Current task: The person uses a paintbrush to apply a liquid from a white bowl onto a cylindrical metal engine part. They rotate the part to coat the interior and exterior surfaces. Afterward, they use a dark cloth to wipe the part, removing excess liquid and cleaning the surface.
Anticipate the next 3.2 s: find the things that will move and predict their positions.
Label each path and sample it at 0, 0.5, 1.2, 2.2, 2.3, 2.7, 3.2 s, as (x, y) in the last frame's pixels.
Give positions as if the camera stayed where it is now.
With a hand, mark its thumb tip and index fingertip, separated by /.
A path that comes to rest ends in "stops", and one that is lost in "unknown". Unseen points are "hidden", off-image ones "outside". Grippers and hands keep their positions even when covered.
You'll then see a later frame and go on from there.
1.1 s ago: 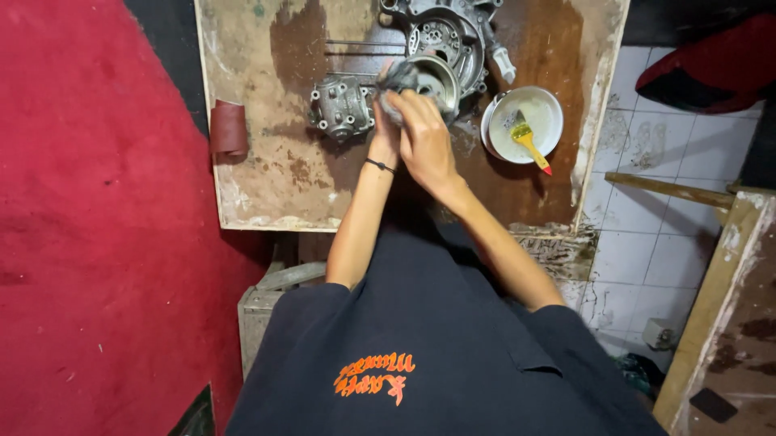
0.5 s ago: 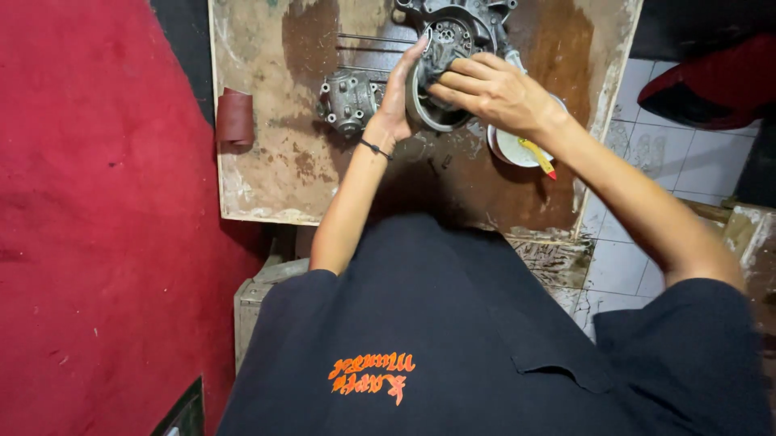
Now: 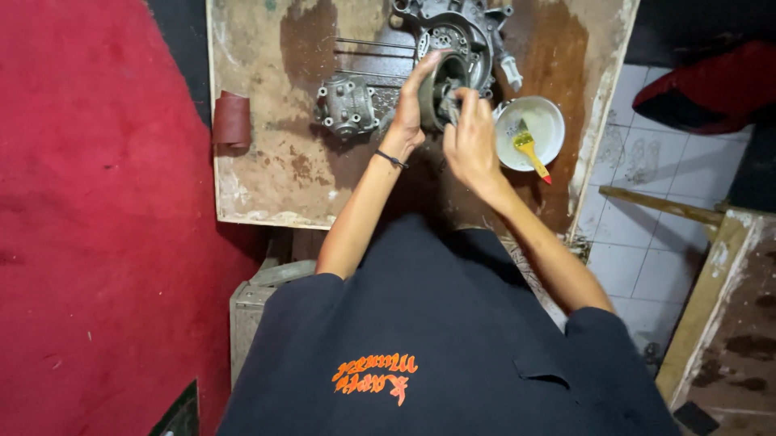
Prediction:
round metal flywheel rotor: (443, 90) (432, 86) (443, 97) (417, 102) (415, 102) (427, 99) (429, 113)
dark gray cloth: (451, 103) (489, 81) (482, 97) (443, 135) (467, 120) (404, 95) (486, 78)
left hand: (431, 60)/(451, 51) (394, 64)/(428, 54) (405, 56)/(413, 69) (384, 83)/(422, 68) (381, 81)/(421, 64) (390, 73)/(441, 62) (394, 80)/(449, 73)
right hand: (457, 123)/(460, 92) (510, 74)/(501, 62) (462, 92)/(472, 77) (445, 158)/(440, 154) (461, 142)/(456, 138) (422, 132)/(410, 107) (483, 114)/(490, 74)

